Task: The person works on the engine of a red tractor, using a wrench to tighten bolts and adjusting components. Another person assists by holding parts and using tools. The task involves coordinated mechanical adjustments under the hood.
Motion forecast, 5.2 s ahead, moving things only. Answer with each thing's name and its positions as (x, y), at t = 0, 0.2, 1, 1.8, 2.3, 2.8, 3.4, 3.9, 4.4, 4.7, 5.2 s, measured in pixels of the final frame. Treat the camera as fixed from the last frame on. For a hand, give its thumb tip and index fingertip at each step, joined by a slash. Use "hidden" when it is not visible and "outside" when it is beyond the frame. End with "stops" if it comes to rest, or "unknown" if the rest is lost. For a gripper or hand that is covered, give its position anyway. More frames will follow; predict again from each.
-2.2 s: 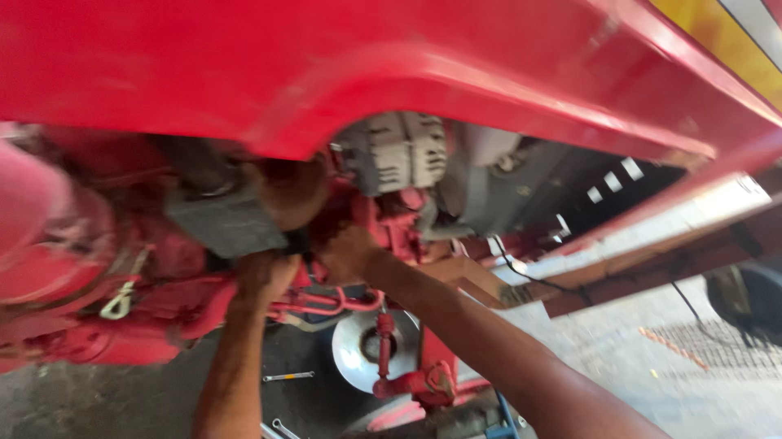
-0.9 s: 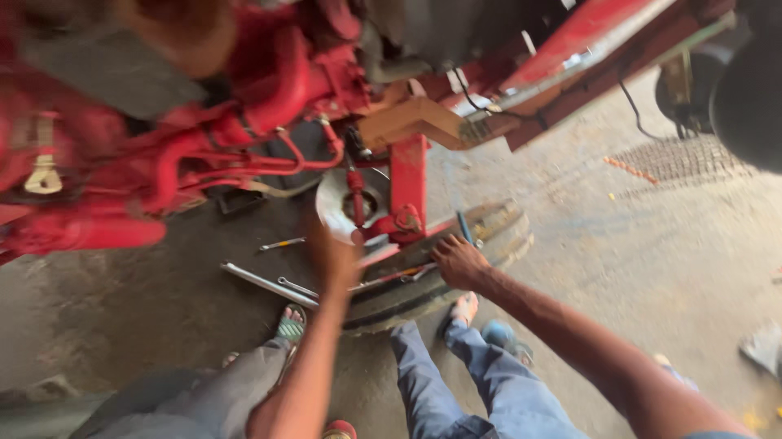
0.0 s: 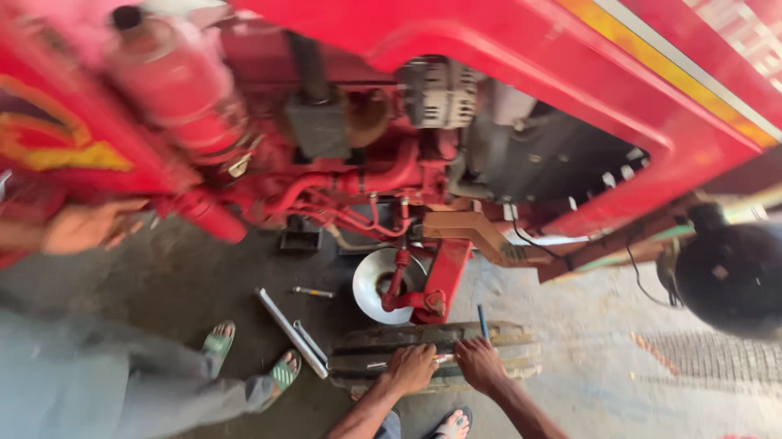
T-handle socket wrench with blue handle: (458, 355) (449, 361) (449, 361) (401, 358) (350, 365) (341, 376) outside outside outside outside hidden
slim steel spanner with orange band: (409, 361) (423, 355) (385, 344) (349, 302) (193, 398) outside outside outside outside outside hidden
left hand: (437, 365)/(433, 355) (438, 368)/(436, 352) (387, 361)/(395, 362) (358, 339)/(363, 330) (292, 358)/(297, 352) (275, 396)/(280, 386) outside outside (164, 407)/(139, 420) (183, 388)/(170, 384) (290, 352)/(287, 344)
right hand: (456, 359)/(457, 352) (470, 372)/(475, 369) (413, 357)/(409, 358) (402, 331)/(396, 330) (305, 371)/(295, 367) (301, 403)/(285, 391) (258, 406)/(258, 403) (267, 409)/(273, 404) (217, 381)/(204, 400) (211, 372)/(208, 385) (387, 295)/(382, 299)

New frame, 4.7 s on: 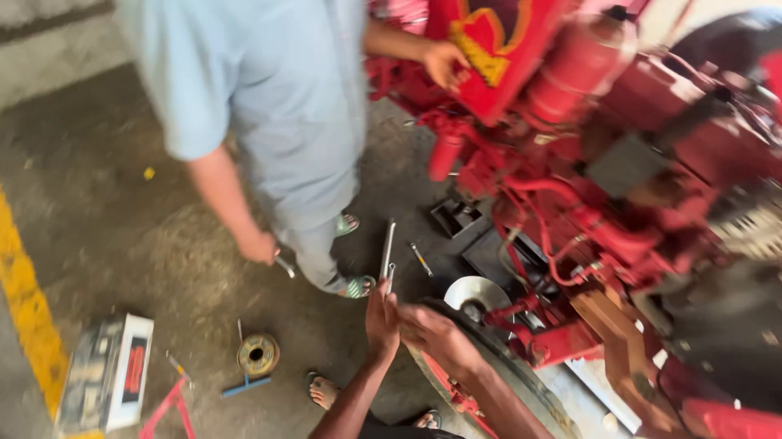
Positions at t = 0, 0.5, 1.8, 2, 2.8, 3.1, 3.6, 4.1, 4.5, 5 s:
left hand: (398, 298)/(391, 282) (444, 348)/(445, 338) (580, 268)/(597, 248) (582, 260)/(589, 257) (583, 252)/(595, 245) (586, 249)/(598, 243) (579, 255)/(590, 250) (580, 258)/(598, 239) (583, 254)/(593, 243) (582, 251)/(588, 240)
right hand: (428, 316)/(408, 314) (548, 411)/(536, 405) (598, 274)/(616, 268) (590, 275)/(608, 261) (590, 271)/(600, 268) (583, 273)/(603, 260) (586, 281)/(605, 260) (595, 279)/(619, 258) (595, 285)/(618, 277) (584, 294)/(612, 279)

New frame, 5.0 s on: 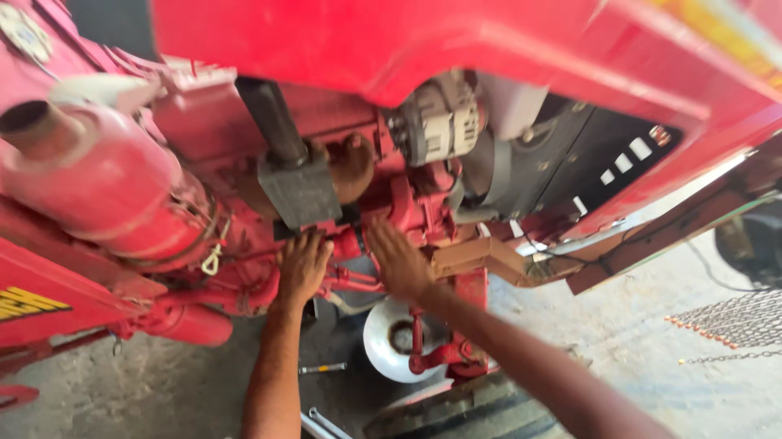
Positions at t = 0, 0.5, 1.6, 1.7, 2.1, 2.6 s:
left hand: (330, 247)/(322, 231) (325, 246)/(314, 230) outside outside outside outside
right hand: (379, 270)/(370, 236) (518, 377)/(515, 371) (464, 372)/(464, 370) (464, 375)/(463, 373) (497, 375)/(493, 373) (453, 393)/(446, 390)

